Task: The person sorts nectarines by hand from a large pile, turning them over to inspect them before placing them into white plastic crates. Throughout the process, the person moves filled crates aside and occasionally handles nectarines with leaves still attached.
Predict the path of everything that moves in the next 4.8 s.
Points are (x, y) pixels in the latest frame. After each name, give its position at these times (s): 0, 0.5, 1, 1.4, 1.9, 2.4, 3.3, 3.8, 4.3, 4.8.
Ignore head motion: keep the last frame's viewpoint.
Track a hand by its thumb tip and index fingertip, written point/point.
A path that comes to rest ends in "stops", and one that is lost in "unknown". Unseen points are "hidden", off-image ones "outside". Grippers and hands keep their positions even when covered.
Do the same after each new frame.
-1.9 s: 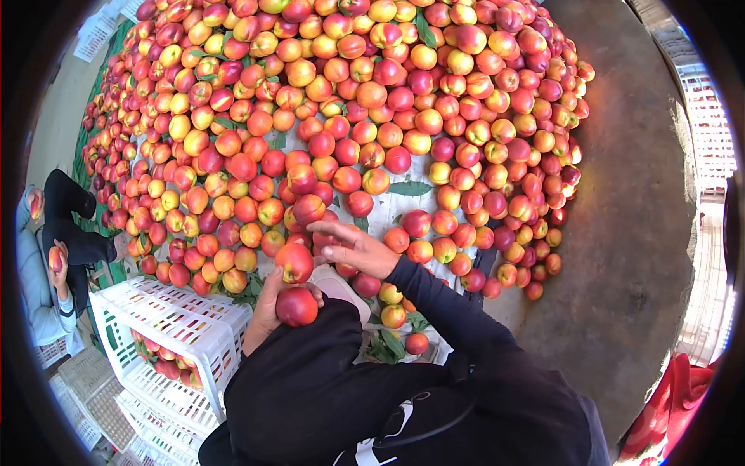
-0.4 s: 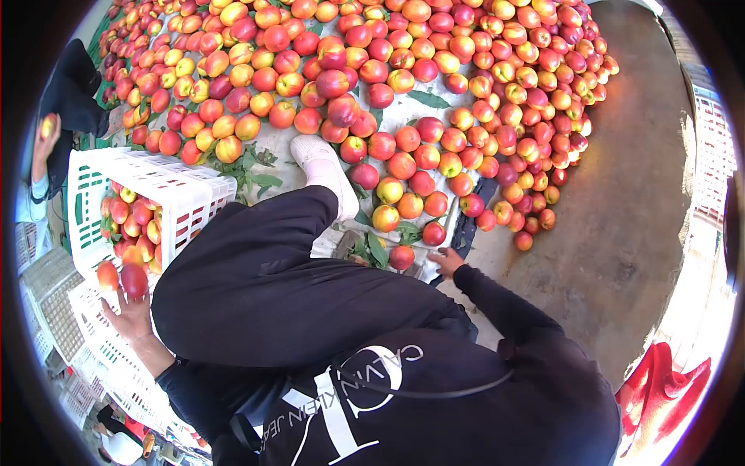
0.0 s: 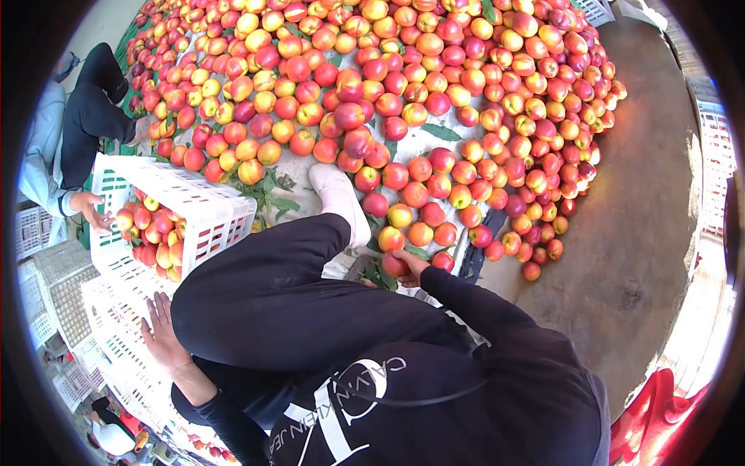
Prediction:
red nectarine: (396, 263) (178, 194) (143, 275) hidden hidden hidden hidden hidden hidden hidden
red nectarine: (442, 262) (442, 262) (442, 262) (427, 248) (336, 235) (325, 244) (126, 294) (190, 388) hidden hidden
red-orange nectarine: (470, 216) (470, 216) (470, 216) (470, 216) (469, 191) (467, 165) (76, 319) hidden hidden hidden
red-orange nectarine: hidden hidden hidden hidden hidden hidden hidden hidden (128, 232) (152, 284)
left hand: (142, 315)/(150, 296) (120, 231)/(154, 178) (119, 290)/(122, 280) (114, 267)/(121, 236) (303, 198)/(334, 190) (307, 197)/(331, 212) (85, 320)/(92, 285) (176, 395)/(178, 385) (133, 401)/(133, 383) (132, 385)/(105, 362)
right hand: (394, 250)/(395, 260) (248, 163)/(224, 150) (467, 256)/(467, 260) (427, 236)/(429, 245) (449, 178)/(457, 159) (480, 156)/(470, 160) (490, 148)/(507, 138) (351, 122)/(333, 136) (89, 262)/(97, 270) (102, 347)/(113, 344)

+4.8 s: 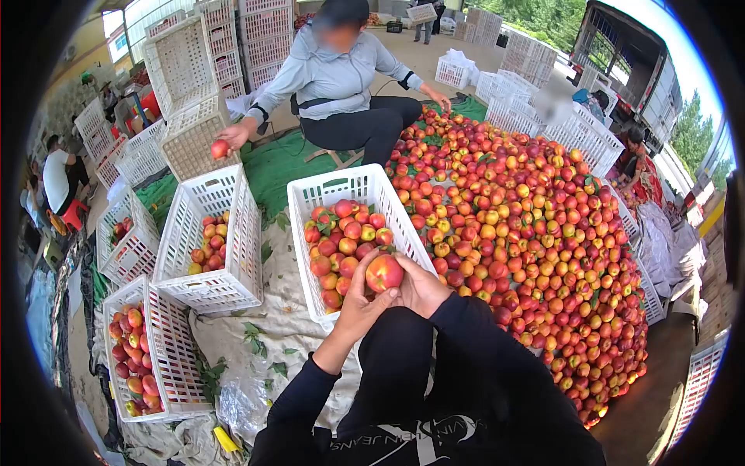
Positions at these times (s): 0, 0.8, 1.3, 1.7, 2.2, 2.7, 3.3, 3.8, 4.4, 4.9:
red-orange nectarine: (384, 274) (191, 232) hidden hidden hidden hidden hidden hidden hidden hidden
red nectarine: (544, 339) (544, 339) (544, 339) (544, 339) (544, 339) (544, 339) (546, 335) (543, 300) (494, 256) (244, 335)
left hand: (394, 289)/(376, 253) (232, 259)/(216, 257) (232, 275)/(224, 277) (236, 297)/(230, 289) (360, 288)/(369, 295) (472, 294)/(470, 300) (520, 303)/(521, 310) (536, 310)/(536, 293) (490, 255)/(487, 237) (231, 338)/(243, 324)
right hand: (401, 252)/(381, 259) (449, 302)/(450, 281) (501, 293)/(503, 285) (517, 308)/(517, 300) (521, 350)/(526, 329) (521, 372)/(526, 371) (539, 336)/(544, 340) (545, 303)/(530, 300) (507, 276)/(495, 255) (493, 284)/(487, 272)

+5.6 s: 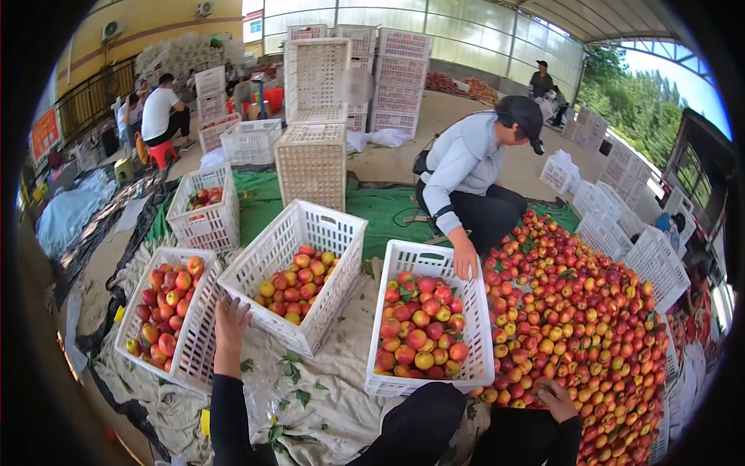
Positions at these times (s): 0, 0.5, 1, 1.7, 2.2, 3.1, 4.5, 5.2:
red-orange nectarine: hidden hidden outside (545, 449) (541, 437) (526, 421) hidden hidden
red-orange nectarine: hidden hidden hidden outside outside (547, 402) hidden hidden
left hand: (219, 305)/(231, 299) (441, 352)/(443, 349) (531, 401)/(530, 404) (554, 436)/(552, 441) (549, 426)/(550, 436) (537, 400)/(540, 412) (487, 369)/(496, 368) (537, 398)/(538, 402)
right hand: (541, 391)/(540, 383) (532, 442)/(524, 436) outside outside outside (559, 444)/(554, 444) (525, 458)/(526, 457) (558, 432)/(563, 440)

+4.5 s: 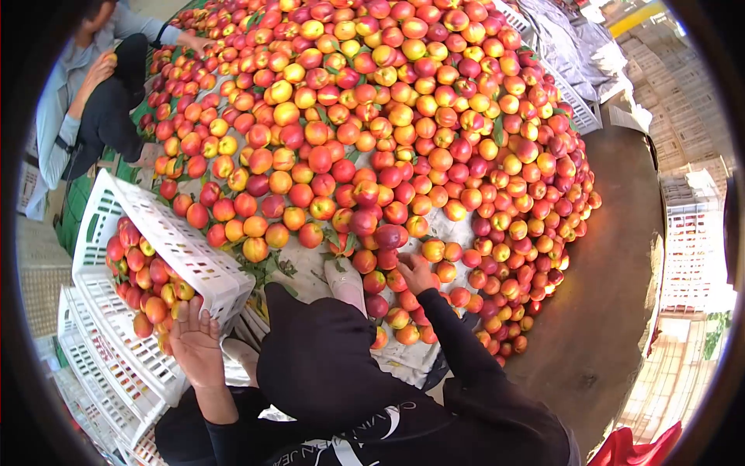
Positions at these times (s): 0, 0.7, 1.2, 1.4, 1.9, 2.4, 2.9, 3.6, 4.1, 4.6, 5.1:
yellow-red nectarine: hidden (423, 185) (330, 226) (319, 239) (291, 314) (240, 307) (191, 297) hidden hidden hidden hidden
red nectarine: hidden hidden (394, 170) (392, 168) (286, 271) (154, 287) hidden hidden hidden hidden hidden
leafy red nectarine: hidden hidden hidden hidden hidden hidden hidden hidden (340, 110) (303, 172) (255, 235)
sprig of green leaves: hidden hidden hidden hidden hidden hidden hidden hidden hidden (296, 152) (255, 199)
left hand: (174, 325)/(184, 301) (309, 212)/(321, 210) (320, 210)/(332, 212) (311, 220)/(322, 222) (268, 267)/(295, 262) (168, 294)/(146, 273) (199, 304)/(194, 289) (325, 230)/(334, 228) (322, 219)/(332, 220) (287, 161)/(302, 162) (239, 213)/(258, 218)
right hand: (397, 263)/(399, 255) (415, 179)/(434, 179) (385, 175)/(397, 162) (385, 173)/(395, 162) (308, 249)/(293, 243) (335, 302)/(321, 297) (407, 237)/(414, 227) (375, 174)/(383, 163) (334, 123)/(343, 103) (332, 135)/(336, 110) (348, 129)/(356, 118)

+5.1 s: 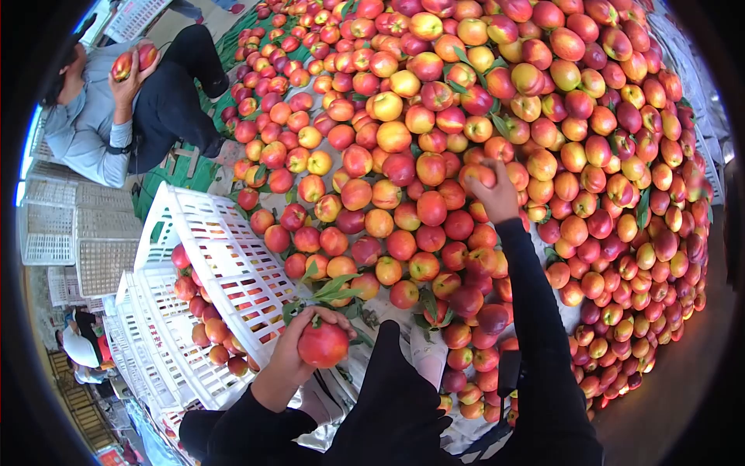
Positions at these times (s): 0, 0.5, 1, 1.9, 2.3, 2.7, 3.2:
leafy red nectarine: (322, 344) (164, 384) hidden hidden hidden hidden hidden
orange nectarine: (478, 178) (490, 378) outside (173, 405) hidden hidden hidden
sprig of green leaves: (329, 292) (137, 367) (167, 434) (165, 406) outside hidden hidden
left hand: (305, 309)/(329, 322) (144, 373)/(155, 365) (182, 452)/(166, 420) (159, 407)/(163, 392) outside (279, 446)/(278, 431) (275, 369)/(272, 352)
right hand: (473, 182)/(486, 166) (507, 364)/(477, 355) outside/(171, 464) outside outside (365, 418)/(359, 398) (429, 174)/(451, 157)

